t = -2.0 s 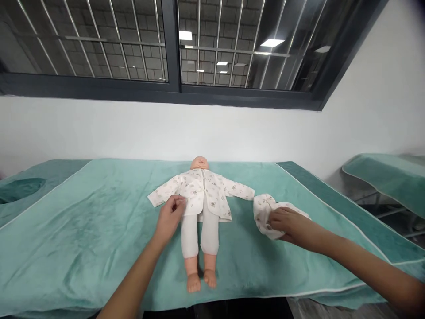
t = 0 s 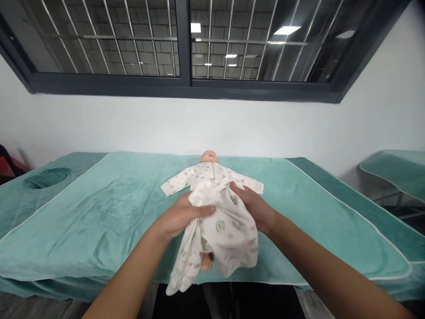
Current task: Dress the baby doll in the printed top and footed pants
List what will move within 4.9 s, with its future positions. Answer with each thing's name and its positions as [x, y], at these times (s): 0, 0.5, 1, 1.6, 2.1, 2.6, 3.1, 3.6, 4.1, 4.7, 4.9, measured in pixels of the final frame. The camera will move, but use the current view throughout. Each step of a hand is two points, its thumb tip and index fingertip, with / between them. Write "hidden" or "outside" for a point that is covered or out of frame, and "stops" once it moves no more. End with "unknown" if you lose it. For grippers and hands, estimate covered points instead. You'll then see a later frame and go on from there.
white printed baby pants: [216, 229] [215, 279] [216, 264] [219, 232] [213, 221] [208, 216] [208, 215] [203, 220] [202, 220] [200, 225] [203, 227]
left hand: [214, 208]/[218, 190] [216, 252]/[221, 248] [224, 235]/[223, 236] [219, 201]/[218, 200] [219, 185]/[216, 186] [204, 179]/[207, 182] [211, 190]/[214, 186] [209, 183]/[205, 184] [203, 183]/[203, 184] [198, 186]/[201, 188] [202, 201]/[205, 200]
right hand: [229, 188]/[215, 196] [229, 254]/[220, 251] [235, 236]/[230, 238] [234, 200]/[226, 202] [233, 187]/[230, 189] [231, 197]/[229, 195] [223, 177]/[226, 184] [209, 198]/[209, 201] [206, 198]/[199, 201] [203, 212]/[196, 205] [203, 197]/[201, 196]

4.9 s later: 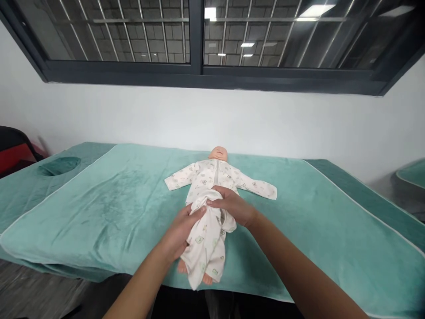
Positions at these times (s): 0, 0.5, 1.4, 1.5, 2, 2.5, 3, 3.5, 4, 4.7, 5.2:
white printed baby pants: [206, 234] [199, 266] [196, 253] [194, 249] [204, 250] [204, 250] [202, 255] [206, 249] [225, 250] [222, 246] [222, 238]
baby doll: [211, 203] [211, 203] [211, 203] [211, 203] [211, 203] [211, 203] [211, 203] [211, 203] [221, 198] stops
left hand: [206, 205]/[209, 203] [183, 245]/[182, 240] [181, 211]/[177, 225] [183, 197]/[179, 211] [208, 201]/[206, 187] [171, 189]/[168, 186] [189, 217]/[190, 213] [201, 214]/[205, 214] [211, 209]/[214, 210] [207, 198]/[201, 202] [205, 192]/[204, 191]
right hand: [207, 201]/[206, 199] [201, 225]/[200, 225] [205, 227]/[209, 225] [204, 222]/[210, 221] [221, 193]/[226, 192] [261, 197]/[265, 194] [219, 234]/[222, 233] [225, 212]/[231, 215] [233, 202]/[238, 207] [237, 214]/[243, 217] [238, 194]/[237, 195]

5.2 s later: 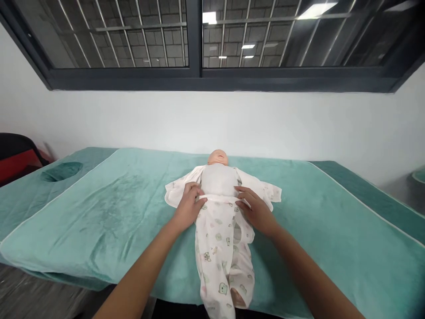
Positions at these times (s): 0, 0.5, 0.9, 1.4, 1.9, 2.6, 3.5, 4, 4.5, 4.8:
white printed baby pants: [222, 248] [220, 225] [220, 225] [220, 231] [218, 233] [222, 233] [222, 233] [224, 235] [236, 232] [231, 232]
baby doll: [219, 204] [219, 191] [219, 191] [219, 195] [218, 196] [220, 196] [219, 197] [222, 197] stops
left hand: [204, 198]/[204, 197] [206, 179]/[203, 181] [206, 182]/[203, 184] [202, 200]/[204, 193] [202, 190]/[198, 192] [203, 194]/[197, 190] [207, 197]/[201, 184] [202, 196]/[202, 186] [207, 200]/[205, 184] [204, 197]/[205, 188]
right hand: [239, 201]/[238, 202] [231, 180]/[234, 183] [235, 180]/[237, 187] [239, 196]/[239, 196] [237, 192]/[242, 191] [237, 190]/[241, 186] [235, 199]/[229, 184] [236, 190]/[233, 184] [237, 192]/[236, 186] [238, 187]/[233, 186]

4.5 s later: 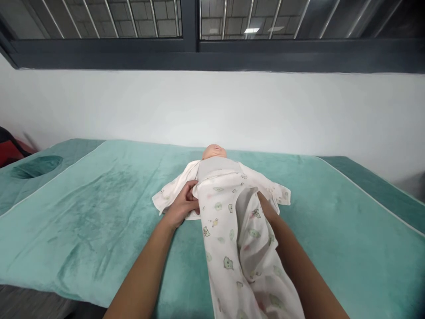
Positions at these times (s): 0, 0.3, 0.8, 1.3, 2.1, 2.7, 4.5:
white printed baby pants: [239, 244] [233, 243] [223, 243] [219, 244] [219, 231] [221, 220] [227, 220]
baby doll: [224, 197] [222, 197] [219, 199] [218, 199] [218, 194] [218, 194] [221, 185]
left hand: [204, 204]/[202, 184] [200, 200]/[202, 189] [202, 201]/[201, 189] [202, 193]/[194, 192] [209, 183]/[203, 182] [203, 172]/[200, 175] [203, 184]/[207, 180]
right hand: [241, 195]/[240, 187] [243, 189]/[236, 186] [237, 203]/[231, 189] [236, 195]/[237, 190] [228, 187]/[237, 184] [229, 170]/[234, 175] unknown

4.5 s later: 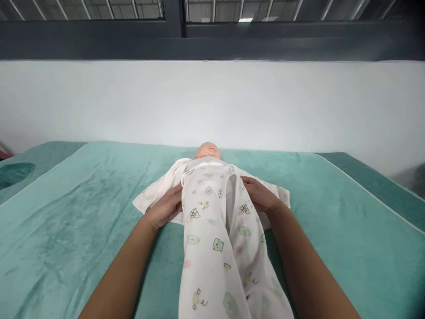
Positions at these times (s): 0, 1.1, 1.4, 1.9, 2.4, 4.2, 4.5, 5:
white printed baby pants: [220, 237] [216, 235] [214, 234] [217, 236] [216, 237] [217, 238] [216, 239] [211, 237]
left hand: [192, 195]/[197, 189] [199, 199]/[191, 194] [198, 194]/[195, 187] [191, 193]/[193, 185] [195, 198]/[195, 186] [196, 189]/[196, 182] [193, 190]/[190, 183] [178, 181]/[184, 177]

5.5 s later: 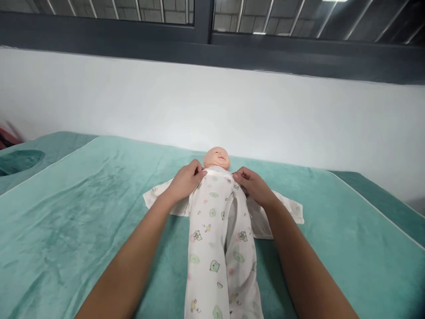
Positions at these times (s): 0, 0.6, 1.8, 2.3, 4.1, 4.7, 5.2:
white printed baby pants: [221, 241] [222, 244] [226, 247] [227, 245] [221, 266] [218, 277] [218, 277]
baby doll: [218, 201] [219, 202] [219, 202] [220, 201] [216, 218] [217, 226] [217, 226]
white printed baby top: [220, 198] [220, 198] [220, 198] [220, 198] [212, 207] [216, 221] [217, 221]
left hand: [206, 171]/[202, 175] [191, 202]/[198, 202] [204, 211]/[209, 203] [208, 205]/[208, 197] [202, 228]/[206, 206] [180, 270]/[184, 277] [161, 213]/[160, 216]
right hand: [235, 174]/[240, 181] [240, 190]/[241, 198] [240, 211]/[232, 203] [237, 209]/[232, 204] [256, 273]/[238, 266] [264, 286]/[259, 288] [279, 224]/[287, 235]

